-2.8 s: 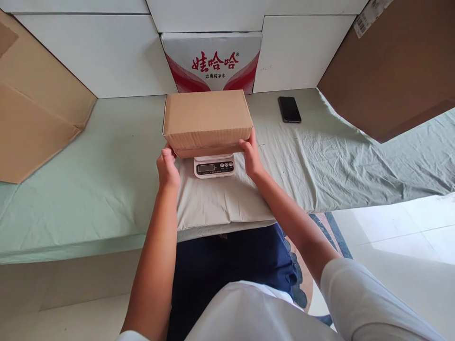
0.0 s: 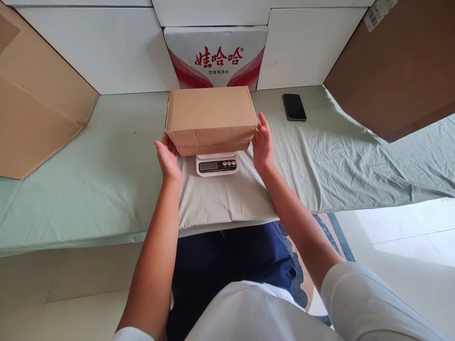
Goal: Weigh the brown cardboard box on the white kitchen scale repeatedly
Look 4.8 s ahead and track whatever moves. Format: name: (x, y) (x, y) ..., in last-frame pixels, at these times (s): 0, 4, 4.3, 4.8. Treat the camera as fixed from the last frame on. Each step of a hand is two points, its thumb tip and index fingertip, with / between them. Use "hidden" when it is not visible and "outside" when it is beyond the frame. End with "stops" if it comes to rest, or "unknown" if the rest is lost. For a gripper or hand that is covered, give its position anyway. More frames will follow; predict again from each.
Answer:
small brown cardboard box: (211, 120) (210, 98) (211, 98) (205, 90)
left hand: (144, 135)/(173, 125) (171, 101)/(185, 101) (176, 102)/(187, 106) unknown
right hand: (261, 126)/(256, 112) (239, 99)/(231, 95) (236, 100)/(231, 96) (231, 95)/(229, 86)

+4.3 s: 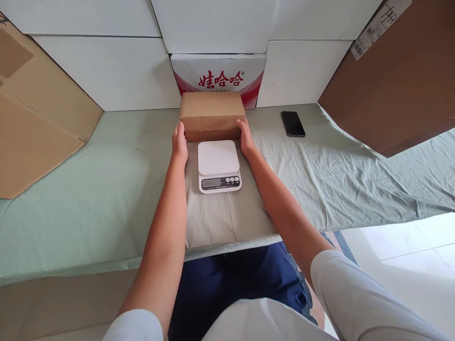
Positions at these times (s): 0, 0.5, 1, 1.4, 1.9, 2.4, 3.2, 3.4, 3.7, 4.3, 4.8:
small brown cardboard box: (213, 116) (208, 109) (212, 127) (218, 139) stops
right hand: (237, 119)/(232, 114) (234, 114)/(231, 105) (244, 149)/(245, 118) (252, 163)/(252, 135) (252, 162)/(250, 135) (251, 162)/(252, 132) (260, 157)/(262, 128) (267, 153)/(269, 125) (266, 153)/(267, 125) (264, 154)/(262, 127) (262, 154)/(258, 130)

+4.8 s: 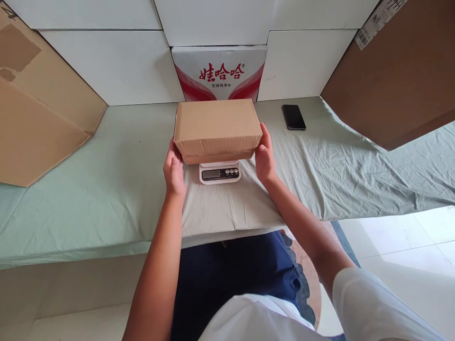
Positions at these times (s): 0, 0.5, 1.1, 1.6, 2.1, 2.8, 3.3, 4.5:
small brown cardboard box: (218, 131) (218, 131) (218, 131) (218, 131) (218, 132) (213, 96) (213, 110) (214, 110)
left hand: (173, 159)/(178, 136) (174, 159)/(178, 136) (175, 158)/(179, 136) (176, 158)/(181, 136) (179, 158)/(187, 139) (178, 115)/(187, 114) (183, 118)/(192, 118) (175, 115)/(183, 113)
right hand: (261, 145)/(258, 123) (261, 146)/(258, 123) (261, 145)/(257, 123) (259, 145)/(255, 123) (256, 146)/(251, 125) (246, 109)/(244, 87) (240, 114)/(234, 102) (239, 115)/(237, 104)

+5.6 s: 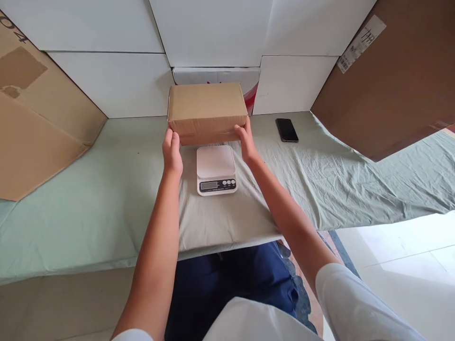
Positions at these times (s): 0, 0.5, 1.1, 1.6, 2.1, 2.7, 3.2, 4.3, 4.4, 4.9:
small brown cardboard box: (208, 113) (213, 147) stops
right hand: (235, 126)/(236, 109) (243, 164)/(246, 139) (242, 165)/(246, 140) (242, 165)/(246, 139) (250, 160)/(259, 137) (258, 155)/(260, 139) (256, 154)/(256, 140) (251, 156)/(247, 142) stops

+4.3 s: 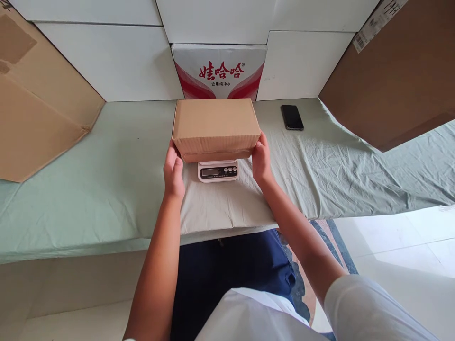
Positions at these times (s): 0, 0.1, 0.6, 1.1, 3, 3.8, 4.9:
small brown cardboard box: (216, 130) (216, 130) (216, 130) (217, 130) (213, 107) stops
left hand: (178, 159)/(178, 135) (179, 159)/(179, 136) (180, 159)/(181, 137) (184, 159)/(186, 137) (169, 112)/(171, 105) (166, 111)/(173, 109) (172, 110)/(180, 108)
right hand: (254, 142)/(250, 128) (254, 142)/(250, 127) (254, 143)/(251, 127) (250, 145)/(249, 126) (240, 110)/(242, 100) (249, 108)/(251, 102) (246, 109)/(248, 103)

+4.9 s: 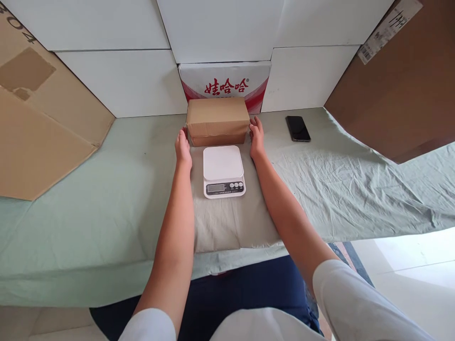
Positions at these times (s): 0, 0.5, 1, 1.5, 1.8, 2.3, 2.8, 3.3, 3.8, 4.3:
small brown cardboard box: (218, 121) (218, 121) (219, 121) (220, 126) (217, 147) stops
left hand: (178, 126)/(186, 123) (179, 127)/(187, 124) (189, 128)/(198, 126) (178, 161)/(187, 142) (178, 181)/(186, 160) (179, 178)/(188, 158) (179, 178)/(185, 156) (159, 178)/(162, 156) (164, 177)/(168, 156) (170, 176)/(174, 157)
right hand: (250, 123)/(252, 116) (250, 123)/(250, 117) (243, 124)/(240, 115) (251, 153)/(255, 120) (248, 167)/(249, 139) (249, 166)/(253, 138) (251, 165)/(252, 140) (265, 156)/(271, 136) (261, 155)/(263, 140) (260, 154)/(257, 140)

